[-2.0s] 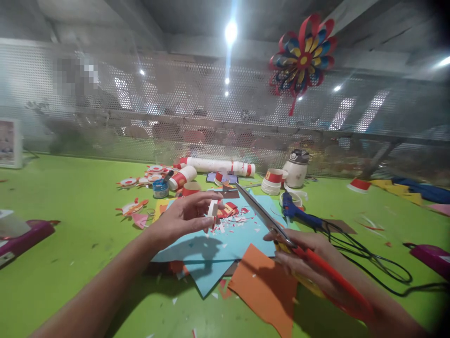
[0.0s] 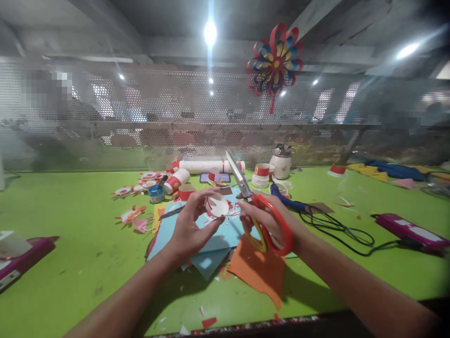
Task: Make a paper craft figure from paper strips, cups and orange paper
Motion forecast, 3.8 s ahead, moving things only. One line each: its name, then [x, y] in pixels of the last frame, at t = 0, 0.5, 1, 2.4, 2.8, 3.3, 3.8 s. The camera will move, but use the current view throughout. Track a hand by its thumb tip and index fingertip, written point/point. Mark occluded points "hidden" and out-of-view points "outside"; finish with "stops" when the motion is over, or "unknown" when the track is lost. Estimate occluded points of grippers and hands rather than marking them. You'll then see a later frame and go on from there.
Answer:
large scissors with red and yellow handles: [253, 204] [246, 206] [248, 205] [248, 222] [249, 233] [248, 238] [248, 240]
white and red paper cup base: [217, 206] [230, 211] [230, 211] [191, 194] [186, 190] [194, 193] [195, 193]
left hand: [222, 219]/[216, 195] [231, 230]/[221, 186] [222, 213]/[233, 200] [181, 190]/[194, 180] [178, 192]/[189, 180] [188, 199]/[198, 184] [189, 199]/[200, 185]
right hand: [242, 203]/[241, 207] [236, 214]/[233, 201] [240, 213]/[239, 189] [242, 225]/[240, 238] [241, 243]/[241, 246] [236, 249]/[236, 251] [236, 251]/[235, 254]

